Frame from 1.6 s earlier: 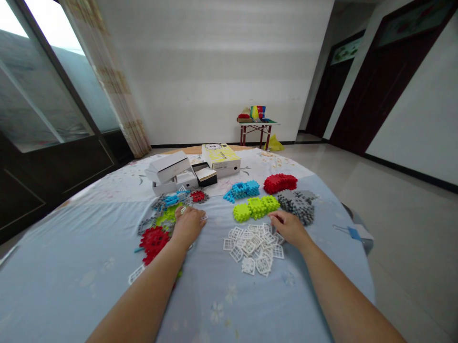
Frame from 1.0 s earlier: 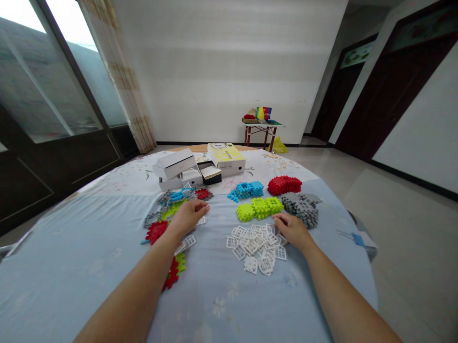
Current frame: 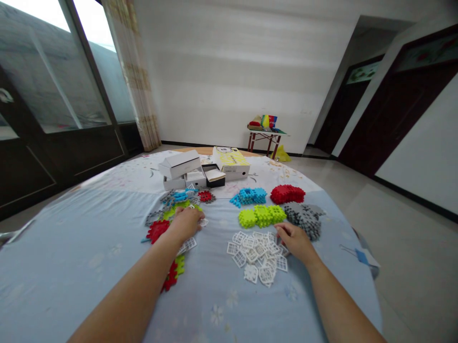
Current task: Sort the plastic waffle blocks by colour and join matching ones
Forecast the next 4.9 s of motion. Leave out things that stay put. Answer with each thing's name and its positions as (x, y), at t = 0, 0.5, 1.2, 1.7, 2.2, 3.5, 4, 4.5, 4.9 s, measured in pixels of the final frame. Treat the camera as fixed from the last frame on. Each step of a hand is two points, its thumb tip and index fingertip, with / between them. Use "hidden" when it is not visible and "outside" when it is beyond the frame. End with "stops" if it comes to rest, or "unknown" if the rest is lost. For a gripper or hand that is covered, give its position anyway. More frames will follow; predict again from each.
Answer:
grey waffle block: hidden hidden hidden hidden hidden (190, 227) (206, 223) (262, 200) (297, 200)
left hand: (199, 227)/(203, 222) (204, 214)/(206, 215) (226, 220)/(227, 217) (206, 224)/(206, 222) (204, 208)/(206, 209) (185, 241)/(189, 218) (201, 233)/(205, 212) (263, 212)/(259, 196) (291, 207)/(290, 199)

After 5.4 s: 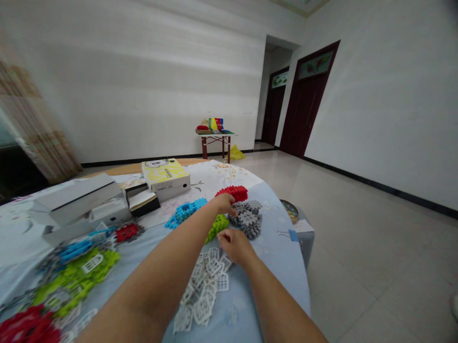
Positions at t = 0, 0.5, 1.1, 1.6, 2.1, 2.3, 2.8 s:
red waffle block: (127, 232) (127, 232) (127, 232) (126, 242) (123, 250) stops
grey open-centre waffle block: hidden hidden hidden (132, 234) (125, 253) (142, 272) (141, 264)
left hand: (237, 215)/(236, 207) (212, 211)/(213, 208) (119, 233)/(128, 227) (112, 243)/(123, 241) (114, 257)/(123, 262) (123, 268)/(133, 266) (147, 270)/(137, 266)

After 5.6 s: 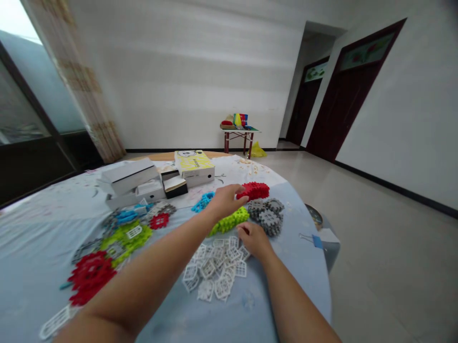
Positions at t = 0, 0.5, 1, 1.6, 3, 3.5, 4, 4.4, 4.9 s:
red waffle block: (160, 221) (163, 223) (163, 224) (171, 231) (250, 185) (252, 186) (245, 191) stops
left hand: (247, 198)/(245, 191) (165, 229)/(167, 222) (166, 229)/(165, 230) (173, 236)/(173, 219) (256, 186)/(248, 177) (259, 187)/(250, 181) (220, 176)/(219, 176) (146, 210)/(146, 207) (136, 226)/(136, 217)

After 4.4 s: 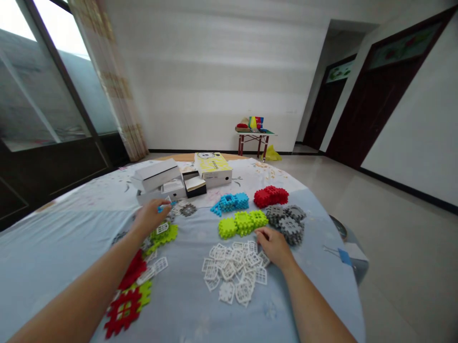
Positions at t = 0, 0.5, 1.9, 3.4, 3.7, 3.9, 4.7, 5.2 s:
grey waffle block: hidden hidden (153, 216) (161, 227) (160, 228) (160, 228) (159, 226) (159, 223)
left hand: (171, 206)/(170, 204) (162, 220)/(161, 212) (155, 218)/(153, 212) (163, 233)/(162, 219) unknown
right hand: (259, 233)/(254, 234) (259, 234)/(255, 235) (259, 236)/(256, 236) (260, 234)/(255, 235) (260, 235)/(255, 235) (260, 235)/(255, 236) (286, 219)/(279, 215) (280, 214)/(275, 213)

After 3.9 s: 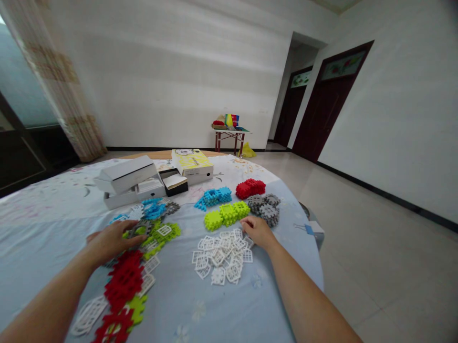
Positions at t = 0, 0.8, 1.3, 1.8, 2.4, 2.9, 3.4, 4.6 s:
grey waffle block: (139, 232) (137, 229) (138, 226) (152, 228) (154, 229) (154, 230) (155, 228) (164, 240)
left hand: (145, 233)/(138, 223) (144, 230)/(137, 220) (146, 227)/(139, 215) (162, 232)/(159, 215) (161, 233)/(157, 218) (160, 233)/(158, 217) (161, 232)/(157, 217) (134, 218)/(130, 214)
right hand: (244, 223)/(240, 225) (266, 206)/(260, 204) (261, 203)/(256, 202) (254, 193)/(251, 192) (249, 197)/(250, 197) (248, 199)/(247, 200) (251, 201)/(250, 203) (168, 255)/(167, 232)

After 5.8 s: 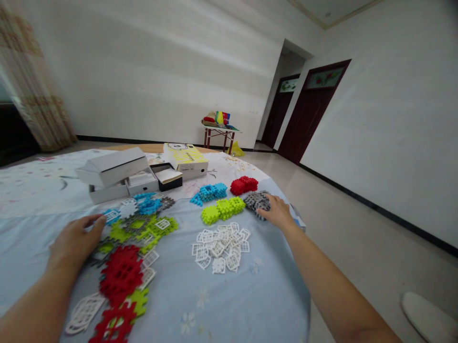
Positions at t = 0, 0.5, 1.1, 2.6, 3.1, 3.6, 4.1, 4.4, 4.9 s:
grey waffle block: hidden hidden hidden (125, 223) (122, 220) (120, 225) (181, 197) (243, 188) (259, 194)
right hand: (258, 209)/(266, 196) (258, 205)/(264, 195) (234, 217)/(230, 216) (235, 219)/(231, 219) (235, 219)/(231, 219) (235, 218)/(231, 218) stops

